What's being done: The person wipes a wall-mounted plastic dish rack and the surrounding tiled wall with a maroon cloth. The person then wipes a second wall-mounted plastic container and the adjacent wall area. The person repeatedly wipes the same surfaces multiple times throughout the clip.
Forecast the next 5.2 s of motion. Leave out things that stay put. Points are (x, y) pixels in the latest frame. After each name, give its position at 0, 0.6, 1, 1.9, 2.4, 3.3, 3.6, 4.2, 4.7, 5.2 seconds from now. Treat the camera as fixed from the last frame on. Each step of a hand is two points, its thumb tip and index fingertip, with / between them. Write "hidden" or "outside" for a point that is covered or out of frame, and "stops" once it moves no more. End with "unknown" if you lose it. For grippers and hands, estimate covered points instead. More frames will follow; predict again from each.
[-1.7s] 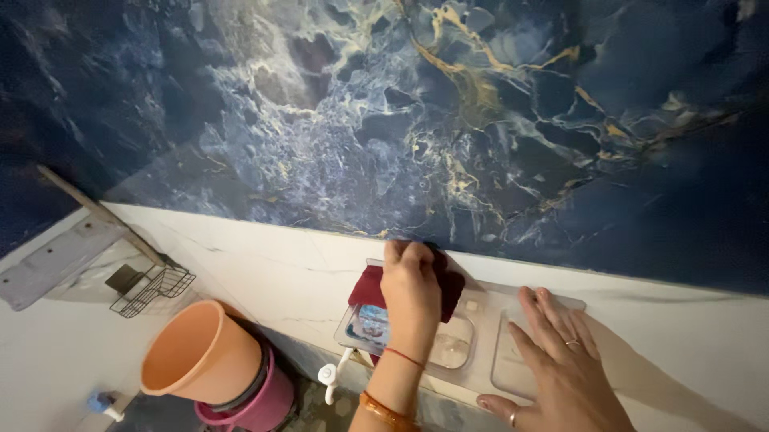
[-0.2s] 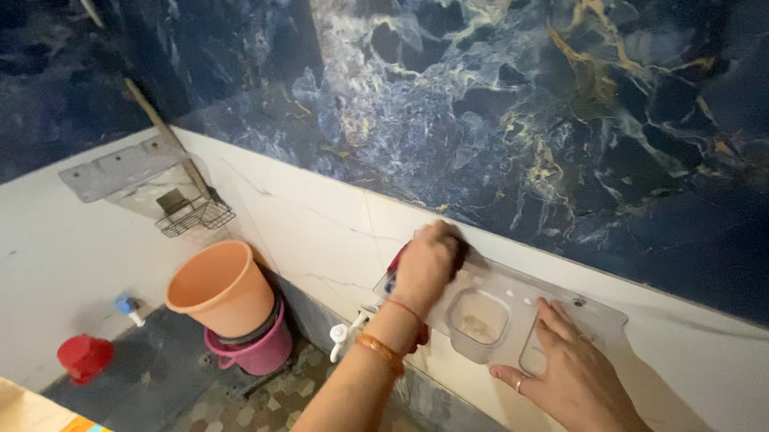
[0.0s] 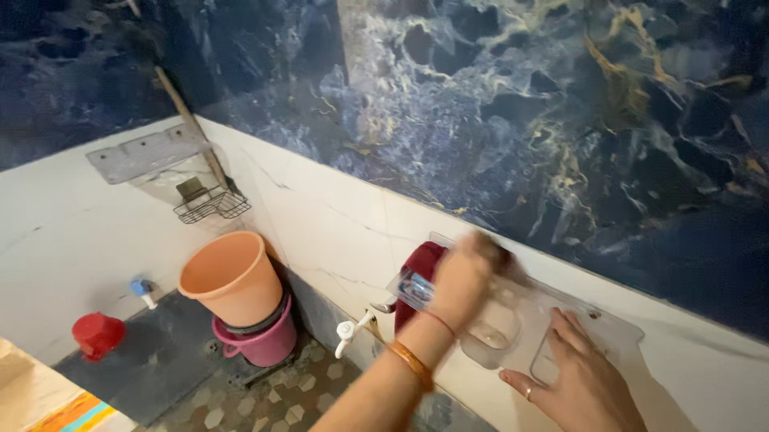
maroon cloth: (423, 274) (435, 273) (438, 271) (417, 339) (430, 357) (469, 397) (493, 398) outside outside outside
left hand: (489, 268)/(493, 258) (418, 208)/(413, 203) (414, 212)/(417, 200) (426, 251)/(428, 244) (401, 284)/(403, 268) (464, 355)/(458, 327) (480, 359)/(472, 341) (535, 410)/(529, 389) outside/(612, 419) (553, 418)/(567, 388)
right hand: (507, 376)/(556, 317) (510, 377)/(557, 326) (510, 377)/(558, 325) (505, 371)/(561, 321) (504, 373)/(560, 318) (501, 374)/(556, 325) (501, 375)/(557, 317) (592, 372)/(596, 349) outside/(681, 425) (610, 380)/(611, 359)

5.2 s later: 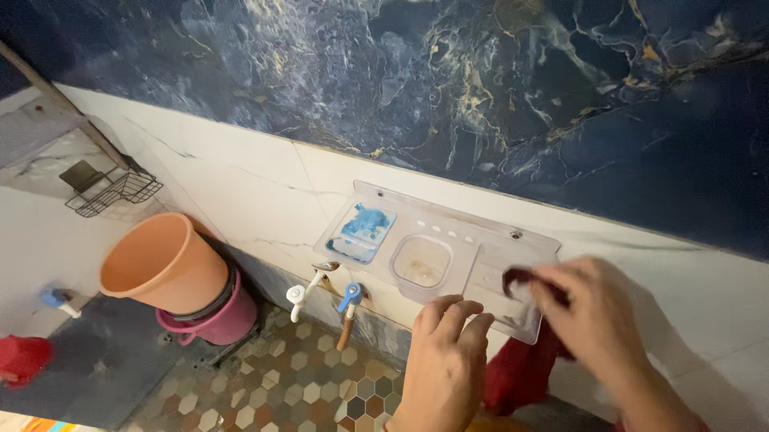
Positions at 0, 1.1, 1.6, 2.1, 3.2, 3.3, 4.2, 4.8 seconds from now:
maroon cloth: (525, 354) (530, 366) (533, 369) (523, 364) (510, 366) (510, 358) (517, 387) (515, 350)
left hand: (478, 346)/(488, 315) (479, 346)/(491, 315) (479, 346)/(491, 314) (478, 342)/(491, 312) (482, 348)/(495, 313) (482, 346)/(495, 314) (489, 347)/(499, 314) (495, 354)/(500, 314)
right hand: (534, 294)/(534, 273) (533, 319)/(519, 321) (541, 319)/(511, 308) (546, 316)/(521, 310) (526, 329)/(522, 318) (533, 311)/(532, 303) (535, 351)/(536, 340) (549, 265)/(550, 268)

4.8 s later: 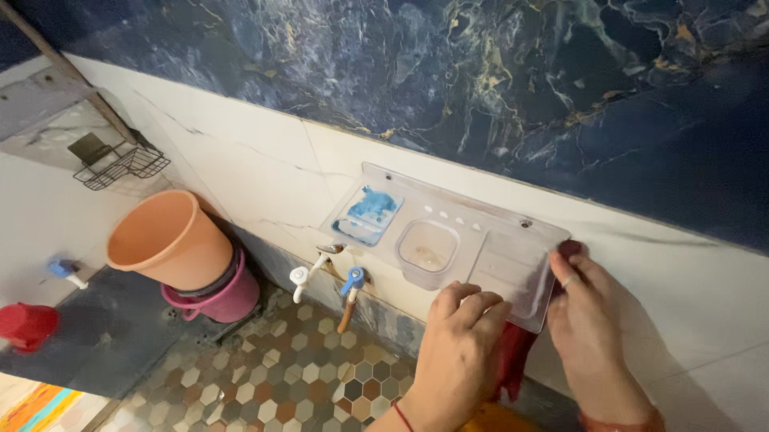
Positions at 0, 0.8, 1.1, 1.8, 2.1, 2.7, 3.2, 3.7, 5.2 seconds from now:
maroon cloth: (519, 342) (515, 346) (524, 356) (533, 337) (526, 343) (519, 363) (476, 366) (476, 334) (439, 321)
left hand: (500, 345)/(508, 305) (510, 341)/(514, 313) (505, 334)/(515, 310) (509, 336)/(517, 314) (506, 337)/(517, 316) (504, 338)/(512, 313) (471, 348)/(462, 328) (472, 306)/(464, 300) (415, 275)/(408, 278)
right hand: (558, 259)/(559, 262) (557, 265)/(561, 268) (555, 303)/(557, 303) (560, 287)/(563, 287) (561, 266)/(567, 267) (537, 345)/(537, 337) (519, 352)/(506, 321) (501, 309)/(493, 286) (496, 306)/(496, 294)

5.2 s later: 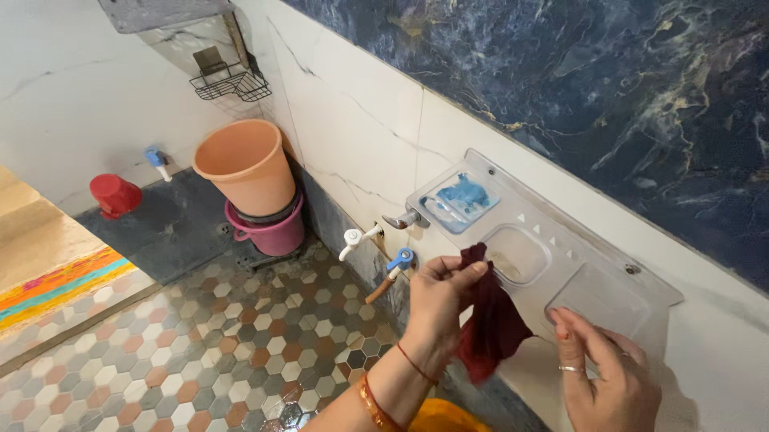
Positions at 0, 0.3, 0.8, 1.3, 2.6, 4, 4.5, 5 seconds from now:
maroon cloth: (488, 319) (485, 296) (471, 322) (449, 291) (487, 252) (513, 219) (480, 283) (477, 275)
left hand: (478, 266)/(469, 267) (481, 264)/(472, 264) (462, 248)/(457, 249) (429, 216)/(426, 220) (477, 268)/(490, 241) (524, 216)/(540, 214) (571, 238)/(586, 233) (579, 260)/(592, 254)
right hand: (558, 325)/(559, 314) (546, 329)/(556, 309) (500, 292)/(499, 260) (506, 292)/(499, 262) (514, 303)/(536, 263) (544, 328)/(577, 275) (545, 322)/(577, 274) (546, 321)/(578, 277)

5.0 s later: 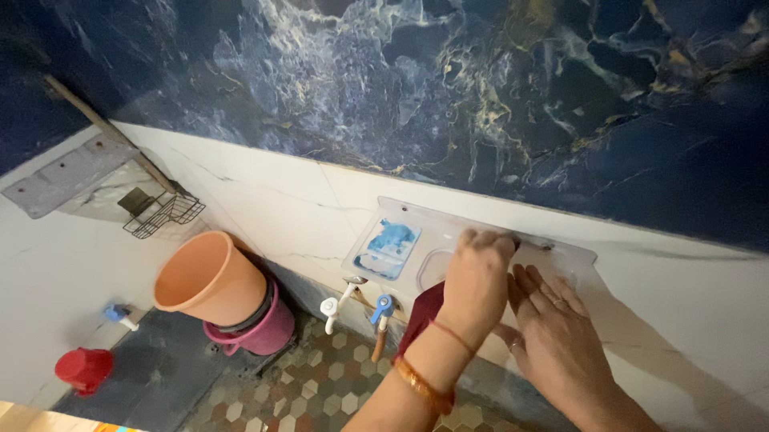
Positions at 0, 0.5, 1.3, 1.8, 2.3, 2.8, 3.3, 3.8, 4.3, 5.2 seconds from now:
maroon cloth: (428, 312) (482, 360) (488, 291) (483, 301) (483, 326) (442, 347) (438, 308) (473, 321) (465, 328) (442, 348)
left hand: (504, 263)/(512, 253) (504, 270)/(508, 250) (496, 328)/(491, 305) (491, 345)/(489, 321) (473, 343)/(476, 311) (440, 326)/(439, 304) (426, 320)/(435, 299) (456, 337)/(462, 316) (462, 345)/(462, 322) (422, 319)/(430, 302)

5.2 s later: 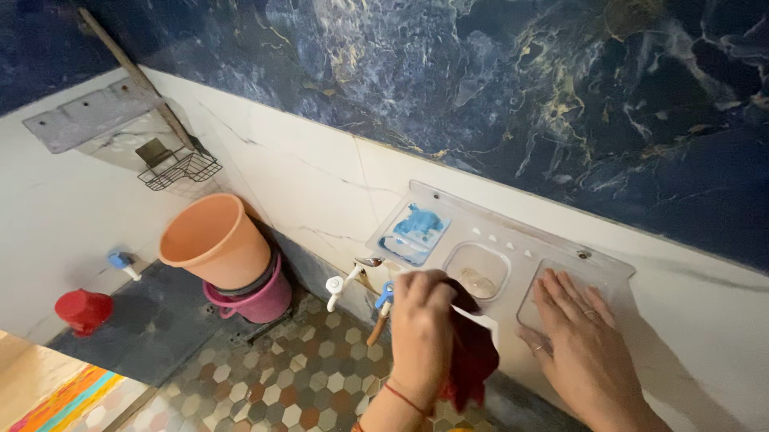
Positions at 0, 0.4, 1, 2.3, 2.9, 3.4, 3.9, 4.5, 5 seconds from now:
maroon cloth: (469, 342) (461, 339) (472, 301) (447, 337) (438, 316) (436, 300) (482, 357) (490, 348) (445, 340)
left hand: (451, 310)/(461, 293) (443, 303)/(455, 287) (449, 302)/(456, 286) (458, 253)/(472, 243) (476, 248)/(492, 240) (500, 276)/(524, 262) (484, 340)/(505, 314) (487, 318)/(475, 312) (433, 282)/(425, 270)
right hand: (526, 336)/(539, 277) (524, 333)/(541, 278) (525, 332)/(542, 277) (509, 327)/(517, 268) (505, 324)/(517, 271) (503, 331)/(540, 250) (506, 332)/(530, 258) (512, 329)/(526, 262) (511, 322)/(522, 264)

